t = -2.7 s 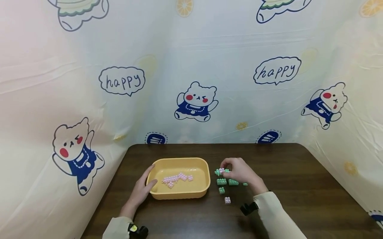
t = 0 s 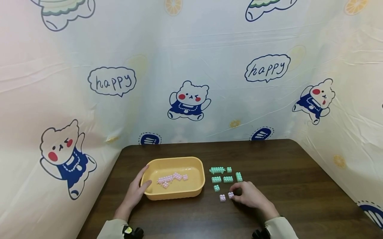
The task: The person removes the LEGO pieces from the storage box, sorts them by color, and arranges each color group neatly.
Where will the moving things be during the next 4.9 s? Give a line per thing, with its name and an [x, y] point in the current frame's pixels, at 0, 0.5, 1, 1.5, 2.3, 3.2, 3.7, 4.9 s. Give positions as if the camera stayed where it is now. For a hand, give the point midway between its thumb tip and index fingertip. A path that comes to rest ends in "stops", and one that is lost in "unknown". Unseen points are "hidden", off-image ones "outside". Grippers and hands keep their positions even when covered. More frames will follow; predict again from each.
right hand: [225, 196] [225, 196] [223, 184] [199, 173] [175, 175] [177, 176] [178, 178] [177, 173]

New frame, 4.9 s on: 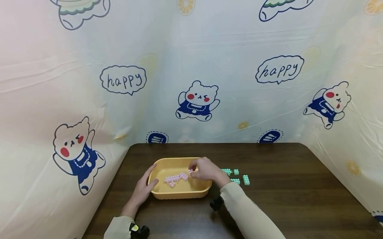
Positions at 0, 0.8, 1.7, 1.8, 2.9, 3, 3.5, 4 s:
small square pink LEGO brick: [191, 172] [205, 169] [242, 179] [245, 182] [249, 195] [248, 195] stops
right hand: [184, 173] [199, 170] [235, 180] [239, 183] [242, 195] [242, 195] [240, 198] [239, 198]

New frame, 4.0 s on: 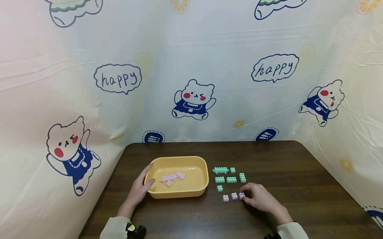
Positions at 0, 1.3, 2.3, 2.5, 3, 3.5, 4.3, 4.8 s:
right hand: [235, 196] [209, 170] [173, 174] [167, 178] [162, 183] [162, 184] [161, 186] [163, 181]

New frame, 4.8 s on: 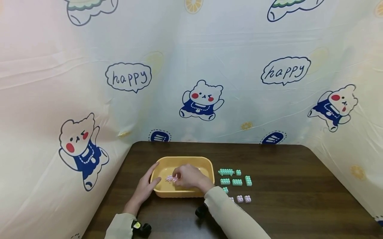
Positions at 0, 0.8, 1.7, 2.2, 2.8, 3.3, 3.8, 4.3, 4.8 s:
small square pink LEGO brick: [175, 179] [195, 170] [239, 174] [257, 185] [258, 194] [257, 196] stops
right hand: [169, 180] [189, 171] [232, 174] [251, 184] [253, 193] [251, 197] [251, 197] [252, 195] [232, 174]

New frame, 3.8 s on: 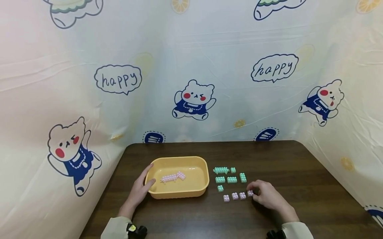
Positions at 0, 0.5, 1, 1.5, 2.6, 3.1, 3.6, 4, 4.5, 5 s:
medium rectangular pink LEGO brick: [181, 175] [181, 175] [181, 175] [181, 175] [181, 175] [180, 175] [182, 173] [186, 171] [199, 171] [211, 177]
right hand: [245, 194] [246, 192] [226, 172] [191, 164] [174, 174] [173, 177] [174, 174] [180, 172] [193, 172] [204, 178]

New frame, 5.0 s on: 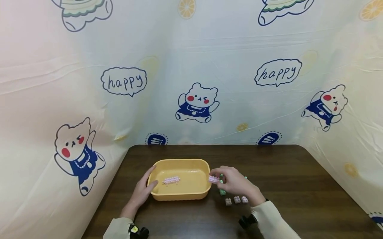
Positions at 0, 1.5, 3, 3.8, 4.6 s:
medium rectangular pink LEGO brick: [214, 179] [231, 209] [232, 214] [232, 214] hidden
right hand: [207, 180] [226, 209] [227, 212] [191, 170] [170, 176]

